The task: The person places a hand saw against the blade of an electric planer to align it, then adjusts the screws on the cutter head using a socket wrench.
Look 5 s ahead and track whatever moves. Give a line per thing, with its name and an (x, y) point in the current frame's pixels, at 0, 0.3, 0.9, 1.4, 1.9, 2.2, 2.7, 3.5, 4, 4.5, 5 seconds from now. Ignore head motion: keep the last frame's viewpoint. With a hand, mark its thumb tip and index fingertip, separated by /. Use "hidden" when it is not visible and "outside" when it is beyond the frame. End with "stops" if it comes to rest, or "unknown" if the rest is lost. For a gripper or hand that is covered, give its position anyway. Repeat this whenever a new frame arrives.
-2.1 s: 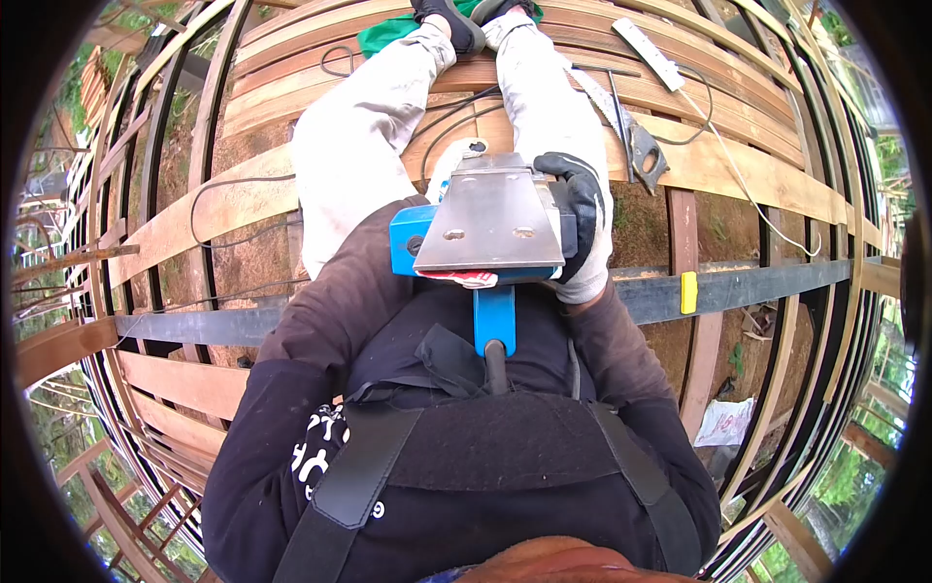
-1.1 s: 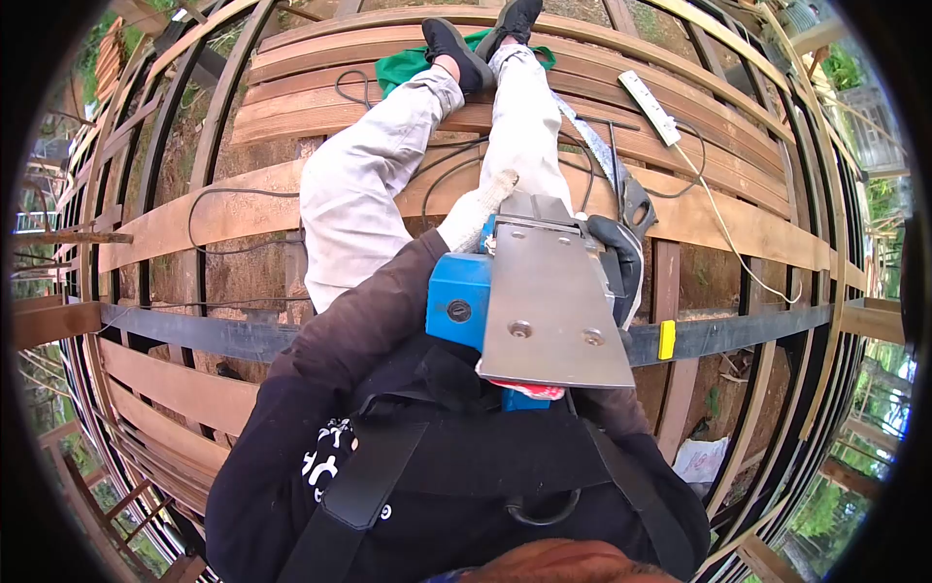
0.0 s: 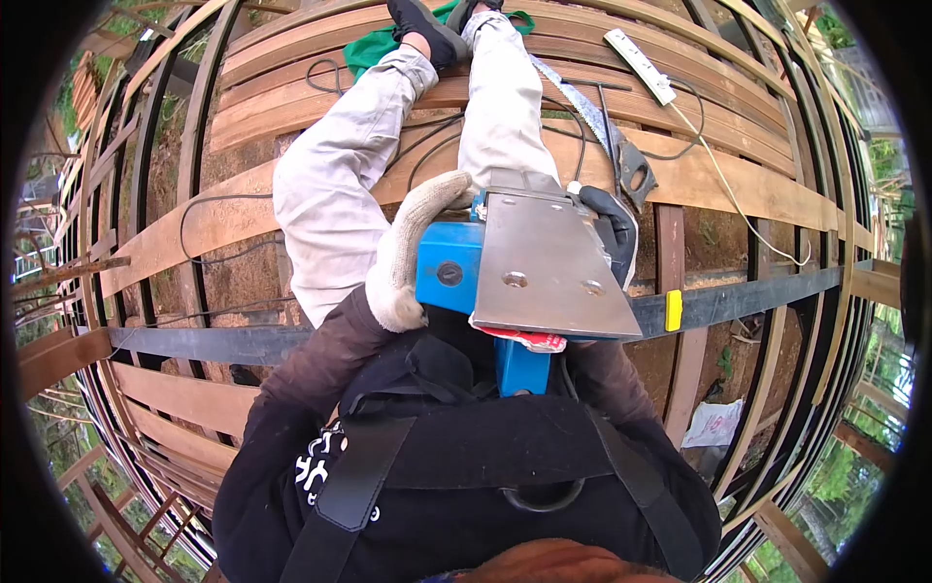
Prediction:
blue electric planer: (529, 270) (534, 265) (537, 264) (539, 263) (537, 263) (534, 265) (517, 270) (522, 251) (555, 248) stops
T-handle socket wrench: (607, 124) (607, 124) (607, 124) (607, 124) (607, 124) (607, 124) (607, 124) (610, 115) (672, 126) (647, 110) (624, 112)
left hand: (445, 323)/(457, 181) (475, 320)/(463, 176) (471, 312)/(493, 174) (481, 308)/(500, 175) (484, 294)/(499, 173) (484, 278)/(498, 175) (473, 277)/(474, 175) (473, 315)/(477, 197) (494, 307)/(504, 196) stops
right hand: (562, 230)/(594, 198) (566, 234)/(596, 195) (578, 262)/(598, 196) (595, 284)/(600, 195) (614, 315)/(602, 198) (609, 296)/(600, 198) (613, 173)/(631, 161) (615, 157)/(628, 142) (682, 191)/(681, 169) (712, 176)/(699, 148) (697, 169)/(685, 144)

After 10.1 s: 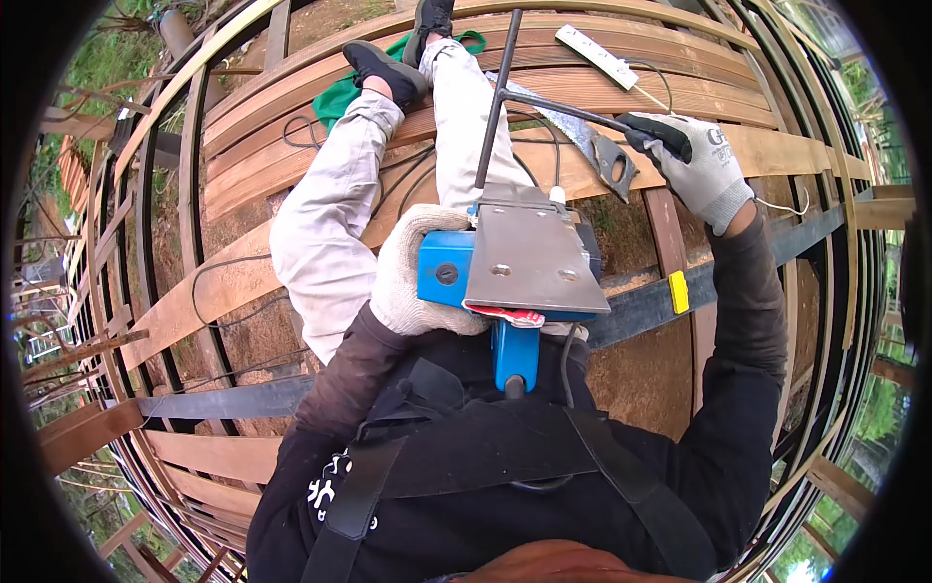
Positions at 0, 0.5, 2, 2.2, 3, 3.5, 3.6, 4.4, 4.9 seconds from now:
blue electric planer: (517, 265) (513, 265) (515, 270) (511, 273) (520, 266) (511, 251) (507, 246) stops
T-handle socket wrench: (561, 109) (572, 107) (577, 145) (584, 150) (631, 143) (607, 138) (600, 138) (586, 138) (586, 139)
left hand: (483, 321)/(461, 223) (478, 321)/(454, 225) (476, 325)/(448, 219) (476, 327)/(449, 226) (484, 319)/(453, 227) (485, 297)/(451, 217) (487, 292)/(451, 217) (485, 284)/(454, 211) (486, 275)/(454, 213)
right hand: (652, 140)/(634, 115) (661, 146)/(644, 122) (598, 223)/(566, 202) (592, 221)/(568, 205) (600, 228)/(568, 202) (582, 213)/(557, 198) (577, 211)/(554, 197) (569, 209)/(549, 194) (569, 211)/(549, 194)

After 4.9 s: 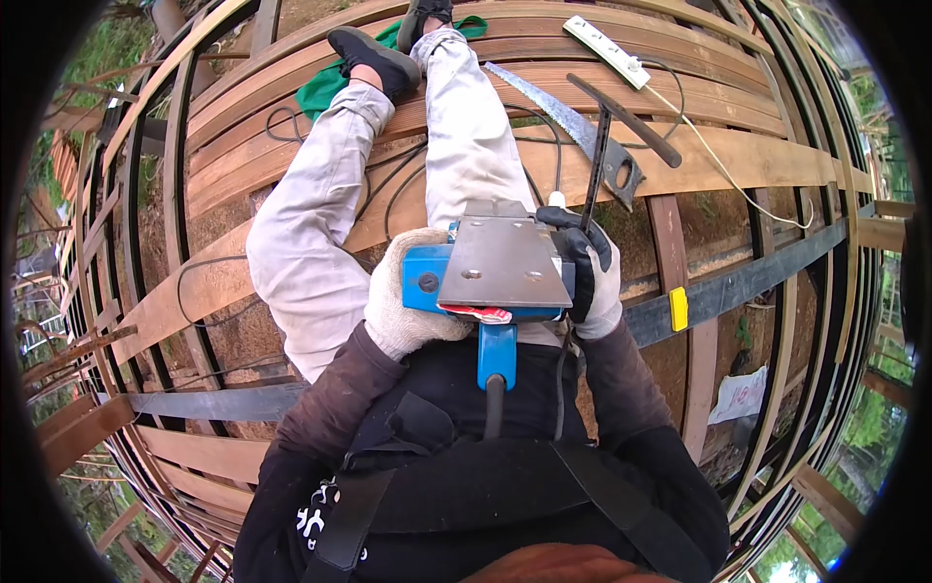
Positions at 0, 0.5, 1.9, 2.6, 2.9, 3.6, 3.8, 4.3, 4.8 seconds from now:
T-handle socket wrench: (599, 156) (599, 156) (603, 138) (607, 129) (606, 131) (594, 112) (576, 127) (561, 111) (573, 79)
hand saw: (578, 130) (578, 130) (578, 130) (578, 130) (578, 130) (578, 130) (578, 130) (578, 130) (549, 83)
left hand: (477, 312)/(442, 237) (471, 325)/(440, 228) (473, 328)/(444, 232) (472, 325)/(446, 231) (474, 323)/(447, 229) (471, 323)/(438, 232) (460, 329)/(429, 239) (453, 313)/(434, 239) (458, 318)/(437, 236)
right hand: (574, 241)/(552, 216) (586, 232)/(556, 211) (697, 182)/(673, 148) (689, 178)/(667, 142) (684, 183)/(666, 147) (633, 167)/(631, 149) (582, 158)/(584, 157) (570, 133)/(573, 128) (581, 100)/(590, 84)

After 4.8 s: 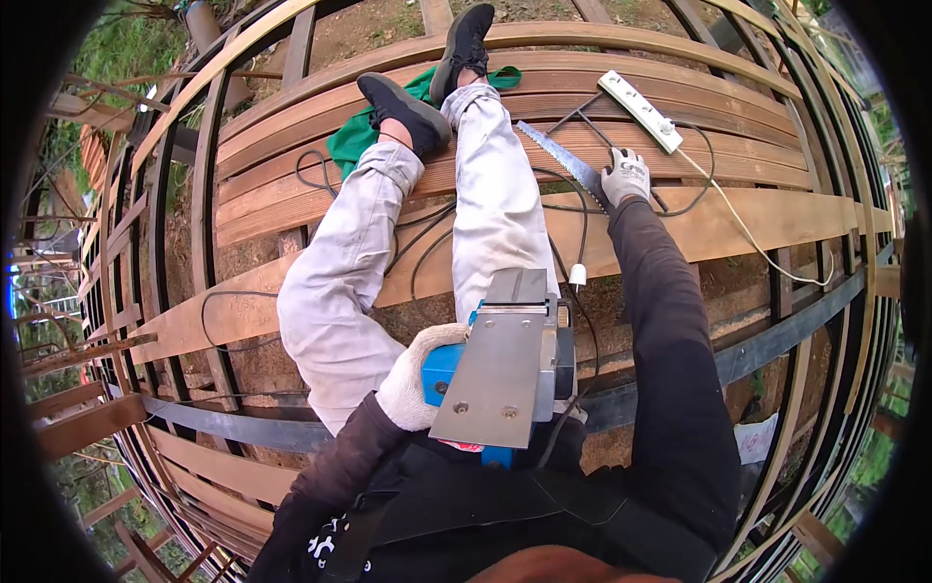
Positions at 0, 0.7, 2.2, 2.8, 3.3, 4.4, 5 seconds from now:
blue electric planer: (498, 370) (488, 371) (368, 406) (377, 384) (395, 390) (386, 392) (400, 379)
hand saw: (580, 171) (605, 152) (216, 400) (283, 375) (380, 350) (361, 376) (323, 420)
left hand: (474, 411)/(459, 334) (460, 423)/(452, 342) (274, 362)/(287, 334) (306, 376)/(322, 333) (307, 380)/(323, 363) (299, 376)/(319, 364) (313, 342)/(332, 341)
right hand: (611, 169)/(621, 151) (642, 204)/(658, 174) (385, 347)/(374, 329) (550, 208)/(539, 176) (544, 304)/(518, 271) (548, 316)/(514, 284) (534, 307)/(511, 278)

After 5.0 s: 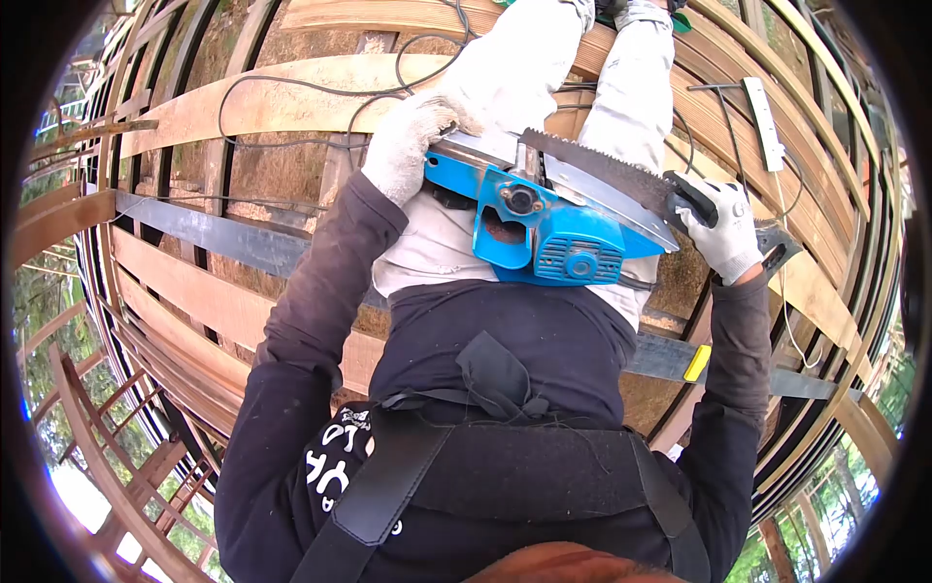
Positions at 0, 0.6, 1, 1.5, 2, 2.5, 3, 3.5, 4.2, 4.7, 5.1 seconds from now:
hand saw: (641, 184) (647, 182) (643, 182) (645, 175) (641, 182) (635, 176) (615, 168) (621, 178) (618, 189) (698, 126) (706, 135)
left hand: (449, 118)/(469, 131) (445, 118)/(467, 126) (441, 118)/(465, 128) (442, 119)/(463, 129) (442, 119)/(463, 129) (442, 119)/(463, 129) (441, 120)/(463, 130) (439, 119)/(461, 130) (439, 120)/(461, 131) (427, 140)/(451, 142) (416, 164)/(438, 159)
right hand: (686, 213)/(681, 175) (699, 211)/(688, 167) (695, 208)/(686, 168) (692, 204)/(689, 169) (690, 208)/(686, 177) (684, 199)/(679, 168) (667, 190)/(659, 156) (684, 203)/(672, 164) (694, 228)/(676, 179) (719, 163)/(720, 140) (712, 162)/(720, 147)

